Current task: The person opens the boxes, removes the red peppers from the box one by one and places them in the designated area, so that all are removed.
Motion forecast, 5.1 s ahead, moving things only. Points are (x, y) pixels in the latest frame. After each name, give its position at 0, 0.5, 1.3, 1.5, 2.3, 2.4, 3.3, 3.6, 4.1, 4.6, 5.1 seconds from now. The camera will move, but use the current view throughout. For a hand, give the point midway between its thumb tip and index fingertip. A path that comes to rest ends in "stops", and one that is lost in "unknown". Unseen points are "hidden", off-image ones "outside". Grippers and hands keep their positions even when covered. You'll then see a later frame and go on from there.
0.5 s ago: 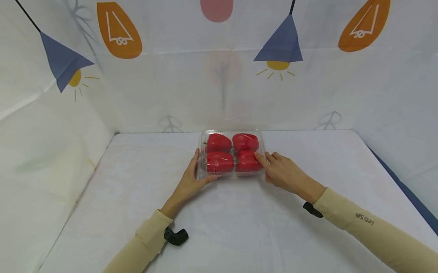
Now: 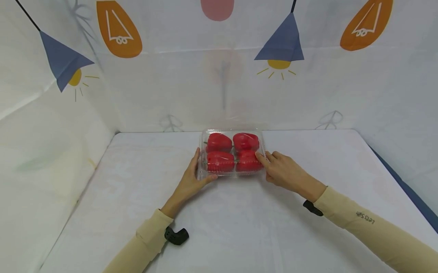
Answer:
clear plastic clamshell box: (234, 152) (234, 151) (233, 151) (233, 150) (235, 151) (234, 151) (236, 145) (236, 139) (235, 135) (234, 130) (234, 131)
right hand: (264, 165) (264, 164) (263, 164) (263, 164) (266, 163) (266, 162) (272, 136) (271, 126) (266, 125) (264, 126) (264, 132)

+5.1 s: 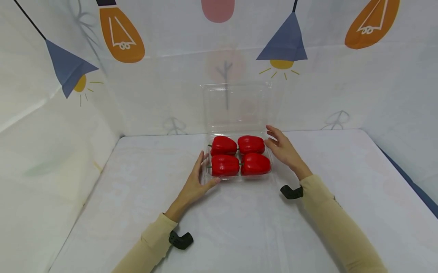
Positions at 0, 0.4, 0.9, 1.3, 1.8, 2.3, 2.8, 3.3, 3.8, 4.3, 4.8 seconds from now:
right hand: (268, 133) (267, 138) (265, 145) (260, 153) (254, 164) (252, 166) (255, 167) (256, 166) (256, 165) (257, 163) (260, 157)

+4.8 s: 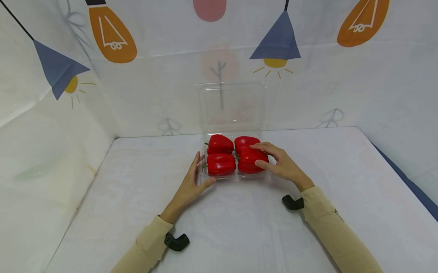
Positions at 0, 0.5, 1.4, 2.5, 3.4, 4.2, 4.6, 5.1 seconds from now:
red bell pepper: (253, 160) (254, 159) (254, 157) (257, 150) (263, 145) (269, 140) (272, 138) (275, 137)
right hand: (255, 157) (256, 156) (259, 153) (264, 146) (270, 141) (277, 135) (280, 133) (283, 132)

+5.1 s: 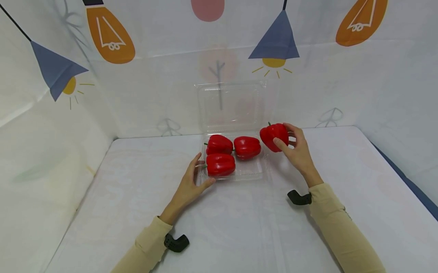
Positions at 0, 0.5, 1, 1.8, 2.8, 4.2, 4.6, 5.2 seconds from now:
red bell pepper: (274, 137) (279, 137) (282, 138) (284, 142) stops
right hand: (282, 132) (286, 131) (290, 133) (291, 135) (288, 138) (289, 137) (289, 134) (282, 135)

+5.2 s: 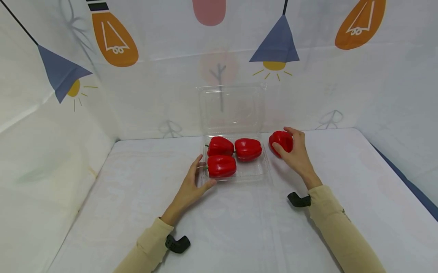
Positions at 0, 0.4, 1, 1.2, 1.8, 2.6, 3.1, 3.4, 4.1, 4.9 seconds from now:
right hand: (282, 137) (275, 140) (268, 144) (265, 146) (255, 150) (245, 153) (244, 152) (244, 152) (245, 152) (249, 149)

